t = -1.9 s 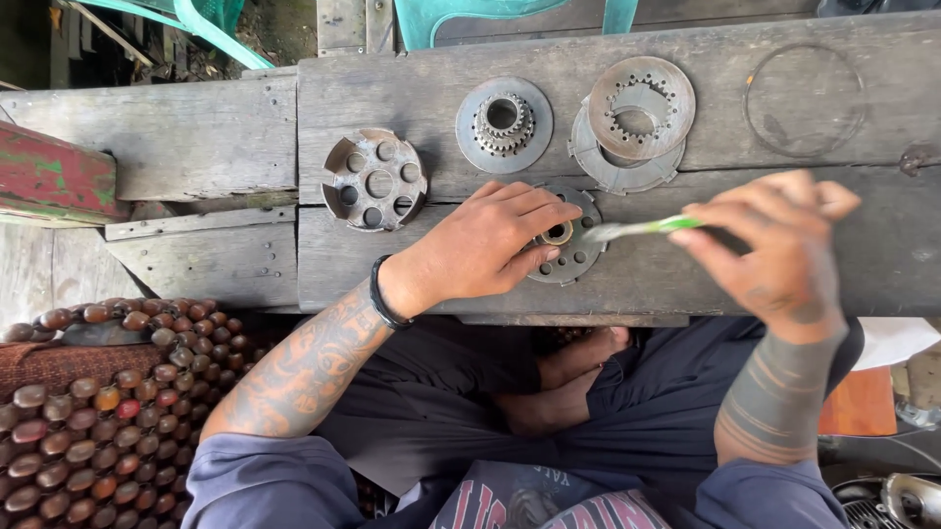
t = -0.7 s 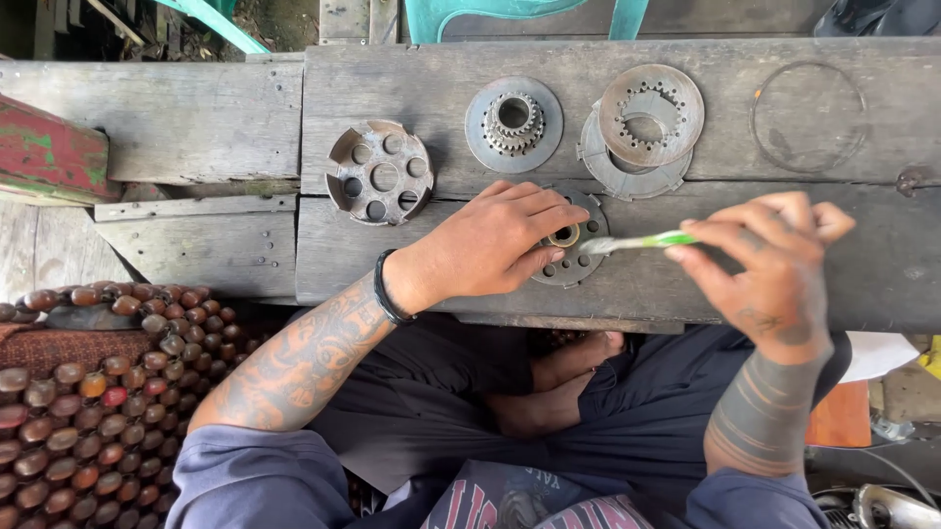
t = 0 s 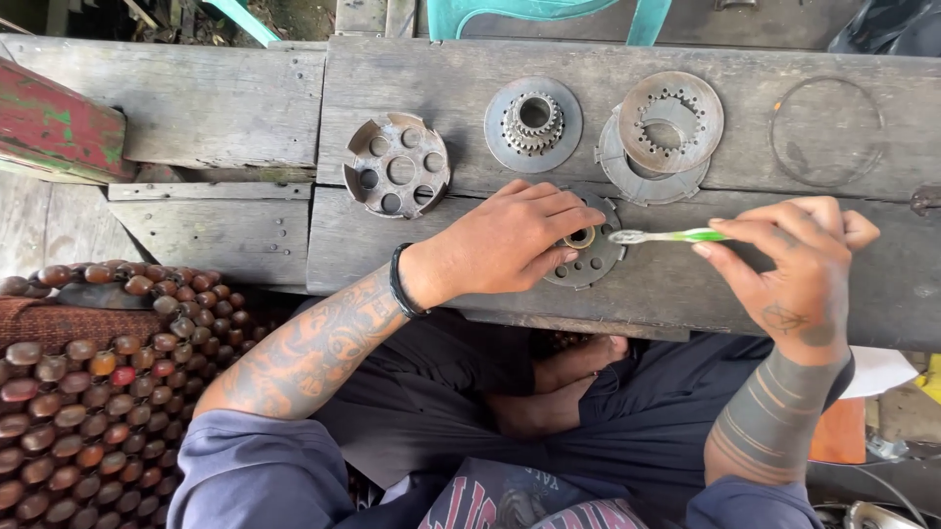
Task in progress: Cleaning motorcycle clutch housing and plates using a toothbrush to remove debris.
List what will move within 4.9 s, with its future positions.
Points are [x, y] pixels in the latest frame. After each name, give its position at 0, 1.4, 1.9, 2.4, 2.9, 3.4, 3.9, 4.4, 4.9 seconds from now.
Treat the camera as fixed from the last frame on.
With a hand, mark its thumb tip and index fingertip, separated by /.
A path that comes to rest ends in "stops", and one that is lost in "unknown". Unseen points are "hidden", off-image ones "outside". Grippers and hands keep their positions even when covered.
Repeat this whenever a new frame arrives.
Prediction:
green and white toothbrush: [695, 235] [687, 234] [673, 256] [635, 269] [699, 231] [636, 264] [677, 239] [671, 249] [639, 264]
right hand: [694, 248]/[709, 230] [685, 239]/[700, 226] [674, 257]/[685, 246] [636, 271]/[646, 257] [699, 234]/[716, 224] [638, 265]/[650, 253] [676, 242]/[694, 232] [672, 252]/[686, 244] [643, 264]/[651, 250]

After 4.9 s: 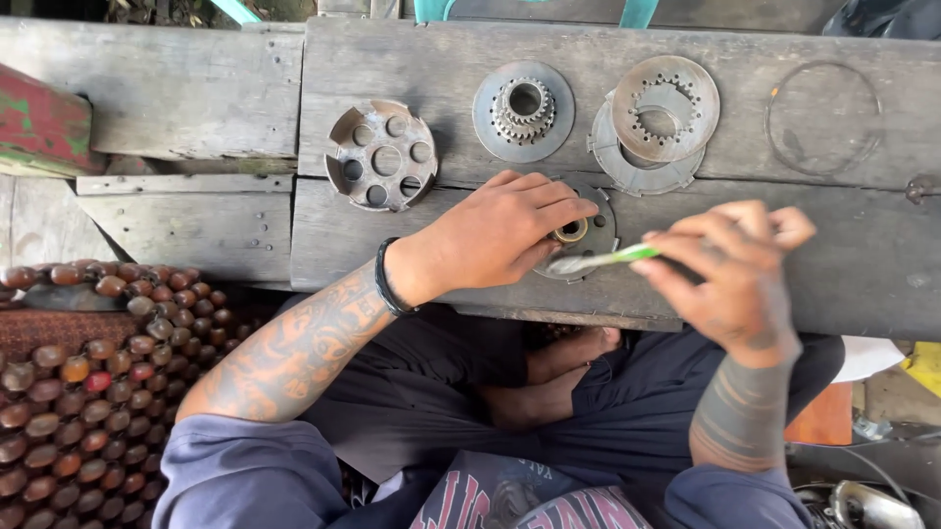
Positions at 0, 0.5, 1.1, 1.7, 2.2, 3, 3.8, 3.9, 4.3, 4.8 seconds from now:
green and white toothbrush: [631, 254] [697, 222] [653, 241] [630, 261] [682, 229] [667, 241] [633, 249] [621, 256] [643, 247] [691, 229]
right hand: [635, 254]/[643, 240] [699, 230]/[713, 217] [654, 238]/[666, 229] [634, 262]/[645, 249] [682, 235]/[695, 223] [672, 244]/[682, 236] [633, 253]/[644, 243] [619, 260]/[625, 249] [639, 253]/[650, 243] [692, 237]/[706, 227]

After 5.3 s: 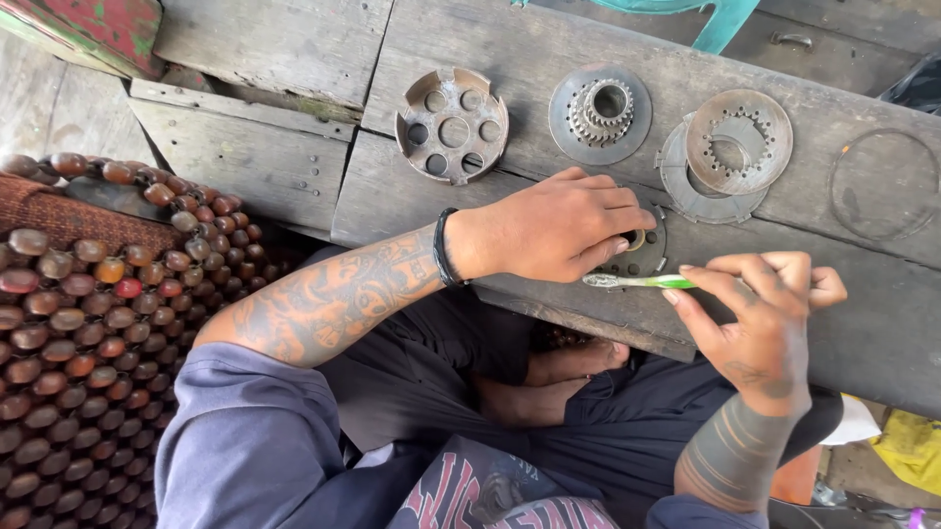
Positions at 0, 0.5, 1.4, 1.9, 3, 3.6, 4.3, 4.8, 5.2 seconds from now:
green and white toothbrush: [668, 281] [743, 259] [688, 274] [709, 268] [708, 270] [698, 279] [728, 270] [686, 281] [691, 283]
left hand: [616, 246]/[648, 224] [619, 242]/[656, 219] [617, 245]/[649, 223] [620, 243]/[654, 221] [629, 244]/[664, 218] stops
right hand: [670, 288]/[680, 277] [744, 267]/[761, 258] [686, 278]/[707, 273] [709, 268]/[729, 267] [707, 273]/[723, 265] [695, 280]/[710, 271] [724, 271]/[745, 266] [688, 284]/[701, 271] [703, 282]/[715, 272]

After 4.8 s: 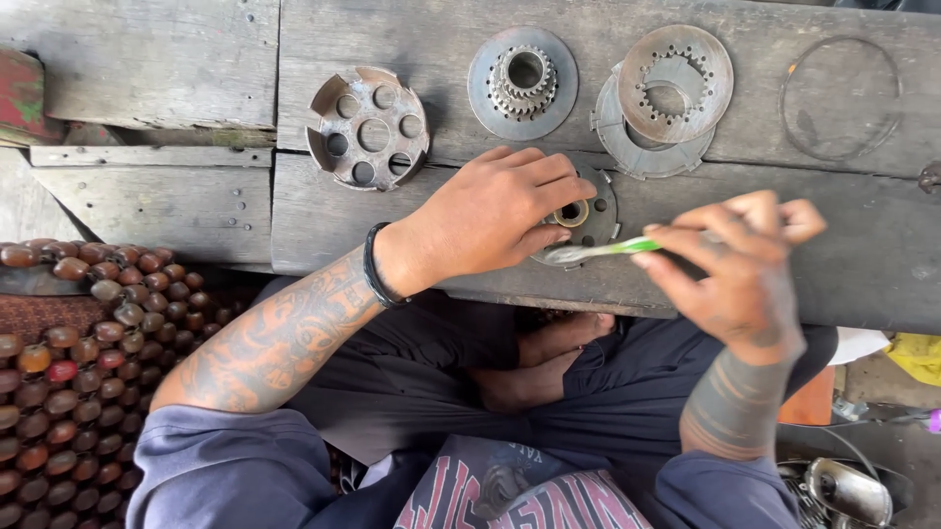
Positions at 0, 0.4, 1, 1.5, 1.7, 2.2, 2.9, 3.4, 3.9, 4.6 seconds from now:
green and white toothbrush: [632, 245] [637, 247] [626, 260] [677, 229] [641, 251] [650, 244] [650, 229] [587, 238] [613, 223] [598, 237]
round perforated clutch plate with central hub: [568, 215] [571, 215] [569, 216] [565, 228] [568, 225] [570, 228] [523, 209] [531, 224] [538, 237] [541, 230]
left hand: [556, 235]/[591, 187] [557, 233]/[591, 183] [551, 236]/[589, 196] [533, 243]/[592, 221] [550, 248]/[600, 200] [564, 250]/[579, 207] [511, 187]/[546, 184] [502, 193]/[539, 187] [502, 195]/[540, 194] [504, 197]/[540, 200]
right hand: [635, 249]/[645, 233] [649, 244]/[659, 232] [631, 262]/[636, 248] [677, 230]/[689, 220] [643, 251]/[655, 239] [647, 244]/[658, 230] [652, 241]/[657, 214] [599, 244]/[599, 229] [622, 231]/[626, 211] [611, 240]/[606, 219]

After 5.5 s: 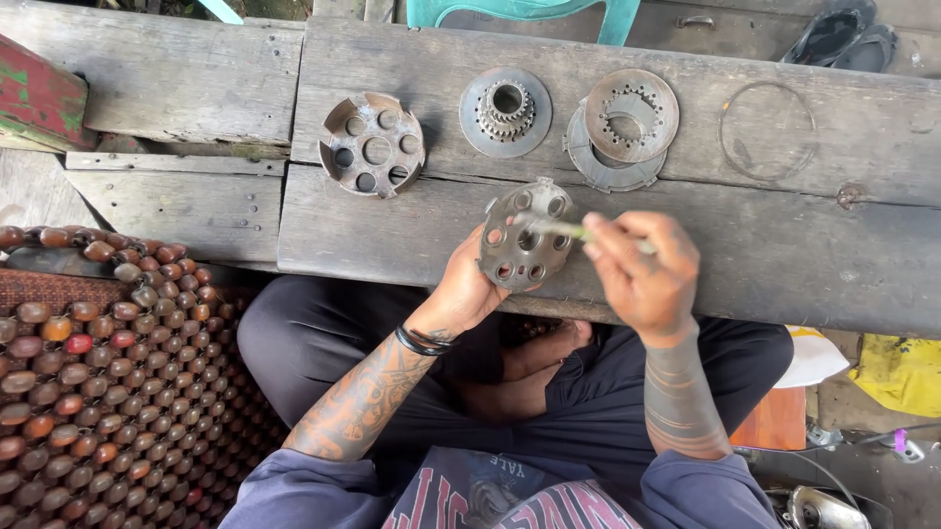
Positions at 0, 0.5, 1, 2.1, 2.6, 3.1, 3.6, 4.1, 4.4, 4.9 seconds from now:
green and white toothbrush: [581, 232] [579, 236] [550, 269] [599, 219] [571, 211] [609, 185] [561, 230] [605, 185] [607, 180] [565, 203]
round perforated clutch plate with central hub: [528, 238] [529, 238] [530, 238] [535, 237] [551, 198] [547, 201] [553, 207] [552, 201] [553, 194] [553, 182]
left hand: [502, 214]/[534, 224] [502, 216]/[535, 226] [499, 216]/[532, 228] [495, 208]/[528, 222] [516, 179]/[550, 196] [513, 190]/[546, 199] [521, 202]/[552, 206] [521, 195]/[556, 200] [521, 188]/[557, 194] [531, 175]/[559, 181]
right hand: [593, 237]/[590, 218] [590, 240]/[585, 222] [563, 269]/[550, 253] [602, 226]/[599, 200] [579, 219]/[572, 191] [622, 195]/[612, 164] [572, 230]/[564, 209] [611, 196]/[613, 169] [611, 191]/[614, 164] [576, 213]/[569, 188]

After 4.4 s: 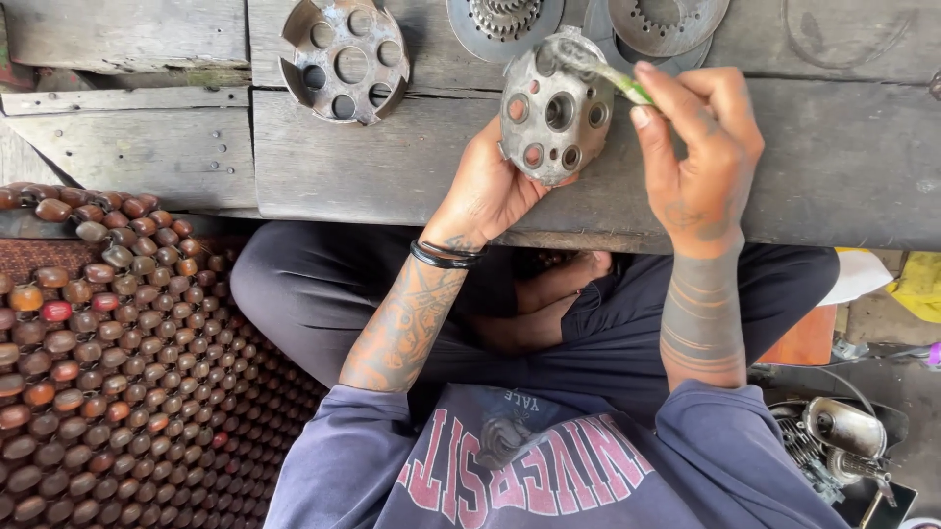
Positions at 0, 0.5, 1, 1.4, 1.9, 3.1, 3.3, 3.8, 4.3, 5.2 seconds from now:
green and white toothbrush: [629, 88] [575, 123] outside outside [570, 57] [634, 26] [586, 62] [647, 5] [629, 28] [575, 84]
round perforated clutch plate with central hub: [559, 110] [558, 95] outside [546, 31] [530, 73] [535, 81] stops
left hand: [519, 104]/[564, 109] [531, 86]/[566, 92] outside [503, 29]/[557, 16] [482, 68]/[543, 56] [496, 78]/[554, 62] [496, 80]/[552, 65] [498, 75]/[550, 63] [494, 74]/[547, 66] [500, 82]/[554, 72]
right hand: [634, 104]/[639, 65] [588, 135]/[580, 103] outside outside [579, 56]/[586, 35] [638, 31]/[657, 5] [589, 60]/[605, 43] [647, 20]/outside [630, 39]/[647, 12] [579, 87]/[589, 63]

